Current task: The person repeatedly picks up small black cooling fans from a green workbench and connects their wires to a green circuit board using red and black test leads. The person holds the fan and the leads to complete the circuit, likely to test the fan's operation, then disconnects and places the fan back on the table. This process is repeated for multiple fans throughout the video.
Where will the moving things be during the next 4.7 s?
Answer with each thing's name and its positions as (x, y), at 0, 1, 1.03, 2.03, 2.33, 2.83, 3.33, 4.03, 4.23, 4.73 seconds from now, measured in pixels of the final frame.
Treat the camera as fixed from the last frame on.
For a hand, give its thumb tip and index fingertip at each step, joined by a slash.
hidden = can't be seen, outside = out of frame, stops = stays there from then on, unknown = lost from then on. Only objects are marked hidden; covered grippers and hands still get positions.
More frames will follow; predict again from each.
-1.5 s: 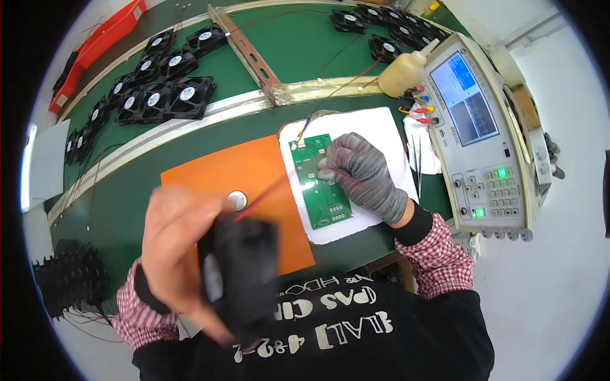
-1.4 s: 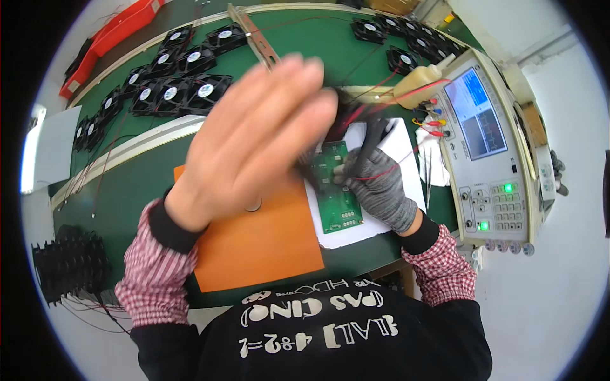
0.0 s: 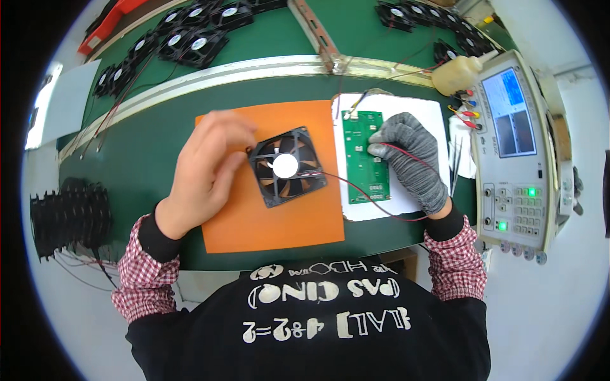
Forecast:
black cooling fan: (287, 167) (234, 264) (240, 264) (370, 5) stops
black cooling fan: (202, 48) (202, 48) (202, 48) (351, 242) (217, 85) (292, 160) (281, 380) (330, 206) (345, 18) outside
black cooling fan: (175, 44) (175, 44) (175, 44) (175, 44) (175, 44) (175, 44) (175, 44) (175, 44) (175, 44) (380, 274)
left hand: (250, 175)/(252, 142) (248, 287)/(270, 208) (260, 277)/(257, 199) (293, 242)/(295, 239) (197, 134)/(201, 124) (295, 197)/(282, 120) (257, 335)/(233, 288) (321, 224)/(322, 137) (308, 51)/outside (306, 268)/(311, 268)
right hand: (375, 151)/(376, 142) (363, 150)/(371, 142) (364, 151)/(372, 142) (367, 186)/(352, 165) (393, 145)/(392, 136) (374, 154)/(374, 144) (367, 158)/(370, 149) (364, 160)/(369, 149) (377, 150)/(381, 141) (361, 206)/(346, 181)

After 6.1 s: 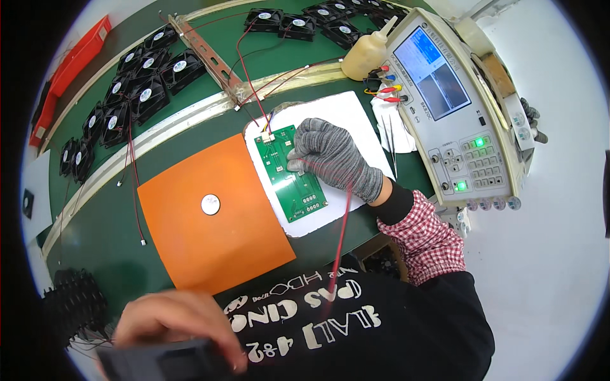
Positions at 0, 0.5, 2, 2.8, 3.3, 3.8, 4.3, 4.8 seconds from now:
black cooling fan: (167, 362) (231, 194) (327, 35) stops
black cooling fan: (182, 70) (182, 70) (215, 201) (209, 375) outside (286, 24) stops
black cooling fan: (148, 98) (148, 98) (148, 98) (148, 98) (148, 98) (148, 98) (272, 269) (276, 273)
left hand: (172, 364)/(201, 338) (251, 237)/(197, 132) (204, 212)/(194, 161) (212, 377)/(195, 344) (113, 345)/outside (204, 97)/(190, 47) (252, 286)/(286, 280) (247, 294)/(280, 292)
right hand: (291, 169)/(301, 158) (293, 168)/(299, 158) (300, 160)/(294, 153) (294, 167)/(288, 162) (295, 168)/(291, 161) (300, 151)/(300, 137) (301, 212)/(271, 199) (286, 221)/(255, 219)

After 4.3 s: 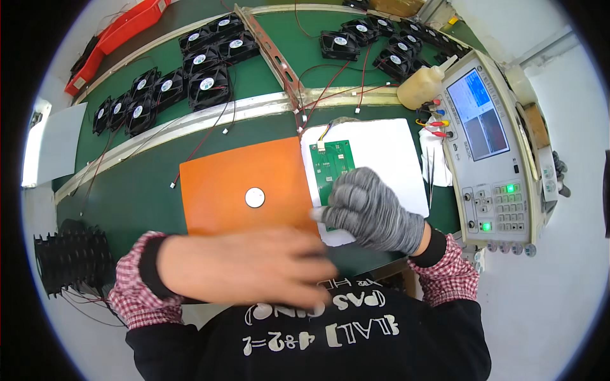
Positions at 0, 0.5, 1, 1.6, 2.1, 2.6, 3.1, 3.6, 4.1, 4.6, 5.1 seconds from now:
black cooling fan: (310, 262) (311, 268) (298, 270) (269, 204) (267, 316) (224, 308) (338, 40) stops
black cooling fan: (209, 88) (209, 88) (209, 88) (209, 88) (209, 88) (209, 88) (246, 72) (159, 92) (270, 203) (272, 204) (220, 326)
left hand: (284, 274)/(318, 276) (276, 281)/(310, 286) (278, 292)/(296, 290) (246, 196)/(267, 168) (256, 309)/(264, 266) (213, 288)/(265, 251) (245, 90)/(240, 83) (181, 128)/(171, 153) (279, 243)/(279, 205) (278, 237)/(276, 169) (213, 305)/(178, 295)
right hand: (344, 219)/(322, 199) (330, 223)/(304, 214) (326, 233)/(296, 212) (346, 174)/(352, 167) (341, 182)/(348, 172) (341, 180)/(350, 173) (353, 161)/(361, 146) (345, 280)/(338, 271) (349, 172)/(345, 161) (349, 178)/(342, 172) (348, 179)/(339, 177)

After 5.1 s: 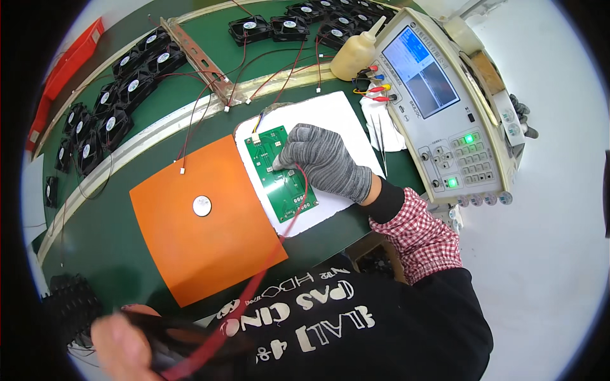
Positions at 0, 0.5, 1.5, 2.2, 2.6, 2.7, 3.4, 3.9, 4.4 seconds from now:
black cooling fan: (186, 348) (133, 335) (290, 49) stops
black cooling fan: (113, 127) (113, 127) (160, 86) (153, 129) (151, 148) stops
black cooling fan: hidden hidden hidden (179, 126) (220, 127) (280, 241) (223, 206) (215, 268) (205, 289)
left hand: (175, 328)/(139, 325) (146, 346)/(192, 325) (143, 105)/(143, 94) (190, 138)/(179, 91) (216, 143)/(216, 83) (254, 244)/(273, 182) (243, 243)/(227, 172) (233, 301)/(202, 235) (227, 301)/(207, 204)
right hand: (289, 167)/(279, 167) (283, 169)/(278, 161) (302, 142)/(303, 125) (269, 162)/(258, 148) (280, 150)/(263, 106) (279, 174)/(255, 131) (290, 161)/(285, 151) (287, 171)/(292, 159) (288, 170)/(289, 158)

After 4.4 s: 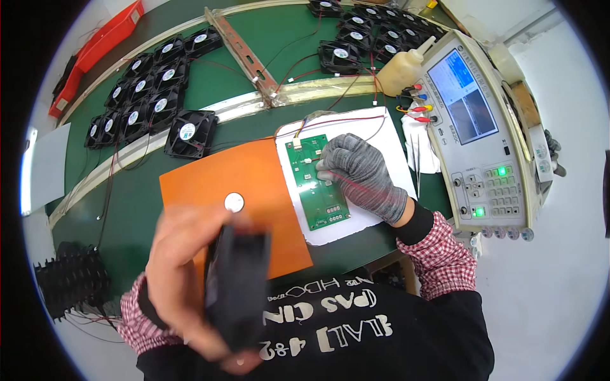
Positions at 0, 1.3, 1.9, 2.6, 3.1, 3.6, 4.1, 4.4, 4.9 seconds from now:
black cooling fan: (191, 133) (242, 183) (253, 196) (284, 264) (339, 28) (339, 28) hidden hidden hidden
black cooling fan: (236, 286) (373, 56) (373, 56) (373, 56) (373, 56) (373, 56) hidden hidden hidden
black cooling fan: (163, 108) (163, 108) (163, 108) (163, 108) (279, 135) (192, 175) (260, 198) (259, 199) (251, 312)
left hand: (258, 301)/(252, 203) (249, 204)/(219, 144) (257, 224)/(244, 165) (269, 270)/(254, 187) (272, 187)/(269, 187) (183, 175)/(174, 151) (261, 242)/(250, 170) (261, 240)/(251, 171) (238, 358)/(238, 264)
right hand: (328, 177)/(331, 165) (337, 164)/(334, 157) (331, 172)/(326, 165) (329, 175)/(328, 166) (319, 222)/(308, 197) (341, 197)/(335, 186) (333, 171)/(325, 163) (338, 172)/(325, 168) (332, 173)/(327, 168)

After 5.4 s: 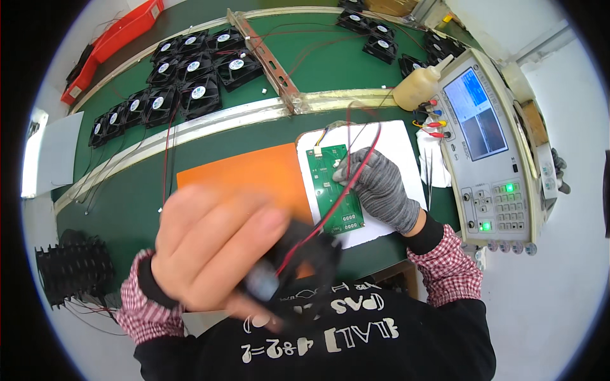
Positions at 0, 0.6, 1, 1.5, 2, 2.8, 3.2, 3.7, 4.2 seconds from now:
black cooling fan: (291, 271) (336, 29) (336, 29) (336, 29) hidden hidden hidden hidden hidden
black cooling fan: (238, 68) (268, 144) (274, 240) (139, 139) (271, 214) (273, 214) (160, 374) (244, 334) (335, 44)
black cooling fan: (200, 95) (200, 95) (200, 95) (200, 95) (200, 95) (200, 95) (200, 95) (200, 95) (240, 82)
left hand: (291, 299)/(289, 203) (260, 178)/(271, 106) (255, 267)/(284, 213) (151, 168)/(130, 113) (275, 235)/(266, 182) (270, 244)/(269, 180) (194, 371)/(218, 370) (239, 355)/(225, 275) (247, 108)/(243, 53)
right hand: (346, 181)/(342, 176) (356, 179)/(358, 157) (313, 249)/(294, 197) (371, 170)/(367, 162) (345, 185)/(345, 178) (347, 183)/(346, 173) (342, 186)/(342, 174) (341, 187)/(341, 176) (358, 172)/(361, 162)

